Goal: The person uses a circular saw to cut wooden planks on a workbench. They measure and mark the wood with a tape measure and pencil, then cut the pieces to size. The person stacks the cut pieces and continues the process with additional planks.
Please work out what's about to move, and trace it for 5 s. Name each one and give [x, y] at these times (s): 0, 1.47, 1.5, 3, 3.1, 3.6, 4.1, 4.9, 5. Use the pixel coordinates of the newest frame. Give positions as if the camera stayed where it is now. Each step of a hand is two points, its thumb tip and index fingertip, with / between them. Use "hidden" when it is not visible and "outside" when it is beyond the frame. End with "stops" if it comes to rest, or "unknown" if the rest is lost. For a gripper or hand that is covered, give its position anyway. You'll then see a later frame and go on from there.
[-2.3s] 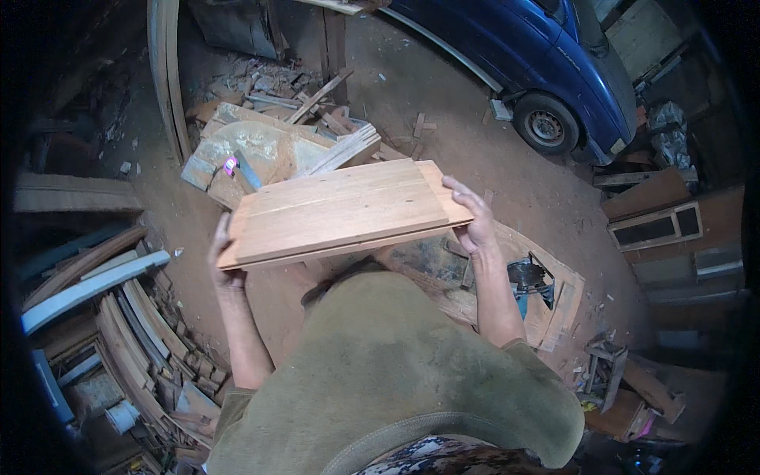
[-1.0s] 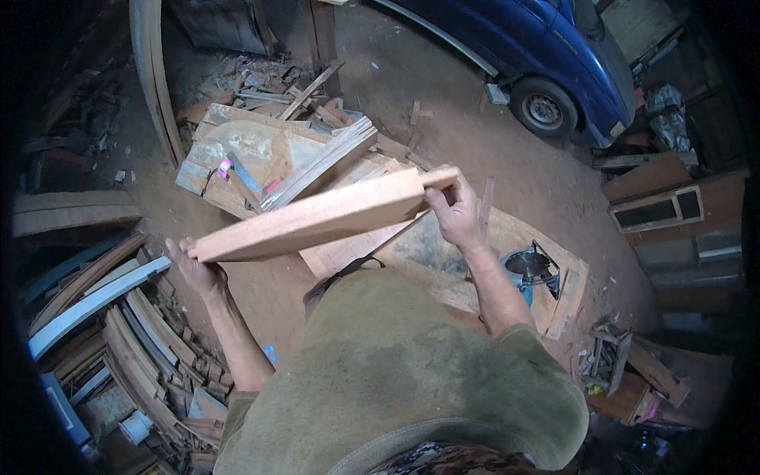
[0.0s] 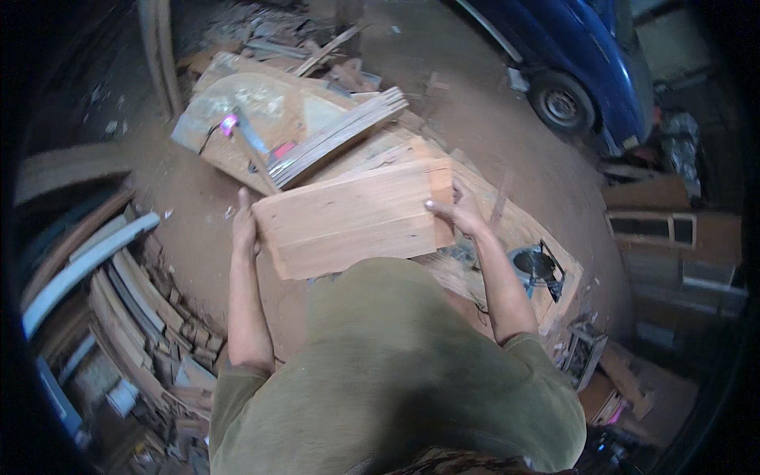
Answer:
light wooden panel with tenons: [354, 218] [368, 207] stops
pink tape measure: [229, 123] [224, 122] [217, 124] [452, 183] [450, 184] [445, 187] [440, 192] [445, 197] [444, 198]
left hand: [242, 191]/[270, 197] [233, 117]/[219, 129] [228, 116]/[215, 130] [325, 246]/[322, 248] [326, 246]/[323, 248] [325, 249]/[319, 252] [324, 250]/[320, 254] [330, 259]/[325, 263] [330, 259]/[325, 263]
right hand: [428, 203]/[435, 178] [449, 234]/[460, 220] [448, 232]/[459, 218] [444, 194]/[447, 176] [444, 194]/[447, 176] [439, 199]/[440, 179] [434, 204]/[435, 183] [439, 208]/[439, 189] [439, 208]/[438, 189]

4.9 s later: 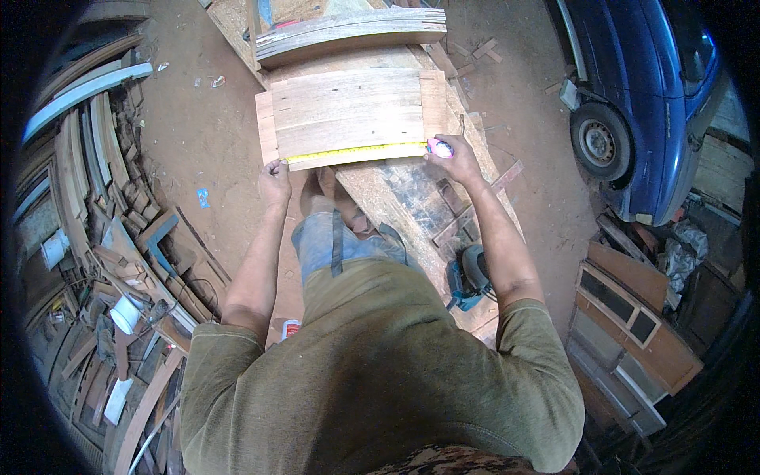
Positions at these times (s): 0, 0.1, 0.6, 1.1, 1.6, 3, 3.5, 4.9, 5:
pink tape measure: [441, 148] [438, 149] [439, 148] [440, 148] [436, 149] [311, 101] stops
left hand: [284, 160]/[279, 163] [284, 160]/[279, 163] [284, 159]/[278, 162] [285, 159]/[280, 162] [287, 161]/[281, 161] [330, 104]/[303, 87] stops

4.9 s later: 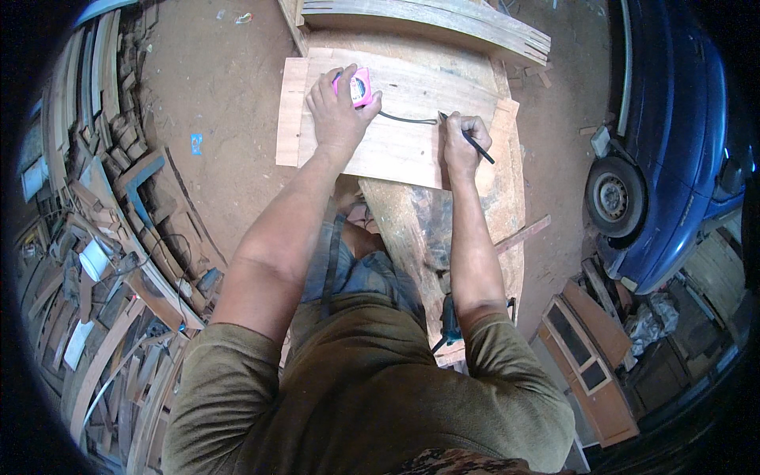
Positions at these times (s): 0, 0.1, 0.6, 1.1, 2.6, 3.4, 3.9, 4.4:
pink tape measure: [355, 88] [355, 88] [357, 89] [356, 87] [356, 113] [249, 270] [251, 261] [258, 246]
black pencil: [468, 138] [466, 138] [470, 137] [477, 141] hidden outside outside [537, 455]
left hand: [377, 98]/[349, 68] [377, 98]/[349, 68] [377, 98]/[350, 68] [376, 98]/[350, 68] [371, 108]/[353, 73] [257, 238]/[231, 227] [258, 220]/[234, 202] [271, 209]/[247, 191]
right hand: [455, 114]/[454, 132] [452, 113]/[453, 131] [454, 113]/[456, 132] [465, 117]/[465, 136] outside outside outside [515, 459]/[541, 453]

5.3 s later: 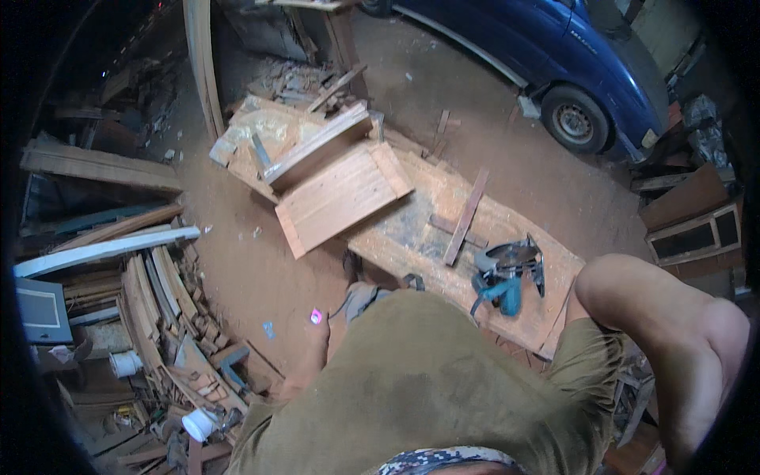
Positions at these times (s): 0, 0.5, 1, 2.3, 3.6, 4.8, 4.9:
light wooden panel with tenons: [344, 198] [344, 198] [344, 198] [303, 186] [294, 173] [258, 132] [263, 135]
pink tape measure: [316, 316] [313, 265] [386, 248] [407, 246] stops
left hand: [327, 313]/[312, 313] [331, 266]/[322, 261] [329, 227]/[328, 229] [253, 199]/[259, 206] [252, 195]/[256, 202] [267, 174]/[269, 179] [266, 157]/[272, 159]

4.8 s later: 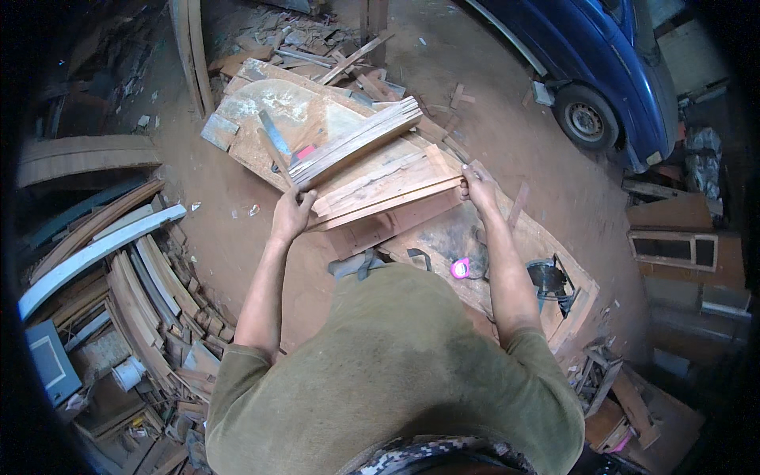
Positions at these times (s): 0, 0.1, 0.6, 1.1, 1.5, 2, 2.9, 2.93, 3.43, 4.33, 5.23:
light wooden panel with tenons: [382, 209] [393, 217] [426, 248] [426, 248] [392, 209] [399, 215] [388, 226] stops
teal circular saw: [549, 285] [549, 285] [549, 285] [549, 285] [549, 285] [558, 285] [443, 208] [441, 208] [431, 205] [425, 201] [431, 195]
left hand: [314, 193]/[311, 193] [339, 195]/[342, 193] [504, 472]/[523, 468] [469, 274]/[473, 234] [405, 212]/[390, 193] [413, 217]/[394, 204] [432, 203]/[421, 200] [433, 205]/[422, 201] [431, 209]/[423, 206] [432, 216]/[425, 213] [430, 223]/[425, 209]
right hand: [464, 164]/[462, 171] [466, 168]/[467, 169] [459, 199]/[463, 196] [466, 245]/[469, 241] [490, 307]/[500, 303] [539, 289]/[546, 277] [481, 237]/[486, 224] [481, 237]/[486, 224] [475, 243]/[479, 225] [472, 243]/[478, 224] [468, 238]/[471, 220]

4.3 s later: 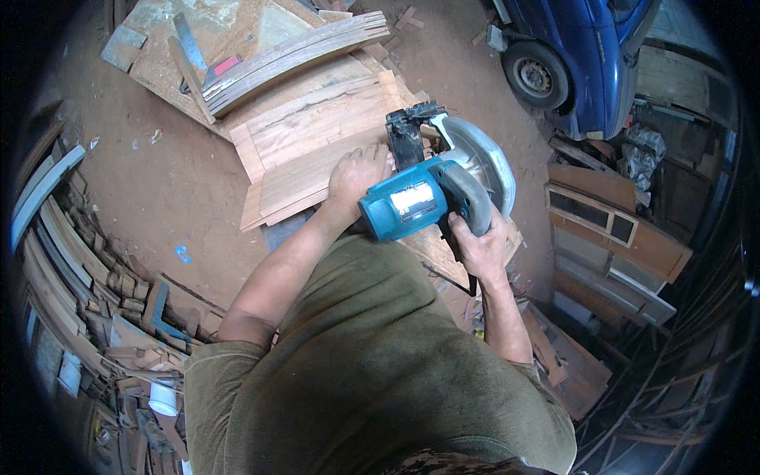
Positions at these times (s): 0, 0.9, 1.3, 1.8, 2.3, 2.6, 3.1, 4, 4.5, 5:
light wooden panel with tenons: [335, 178] [339, 176] [340, 153] [305, 106] [318, 150] [319, 162] [315, 170] stops
teal circular saw: [437, 180] [553, 185] hidden [644, 443] outside outside outside [282, 275] [288, 257] [333, 241]
left hand: [389, 163]/[379, 156] [386, 170]/[380, 153] [378, 151]/[359, 129] [304, 125]/[282, 119] [286, 144]/[288, 157] [340, 143]/[331, 140] [370, 156]/[360, 138] [364, 151]/[358, 141] [364, 150]/[357, 142] [366, 165]/[360, 146]
right hand: [453, 215]/[459, 192] [449, 209]/[451, 186] [470, 237]/[477, 216] [495, 239]/[499, 223] [472, 227]/[475, 211] [443, 217]/[448, 199] [433, 219]/[439, 201] [426, 221]/[433, 197] stops

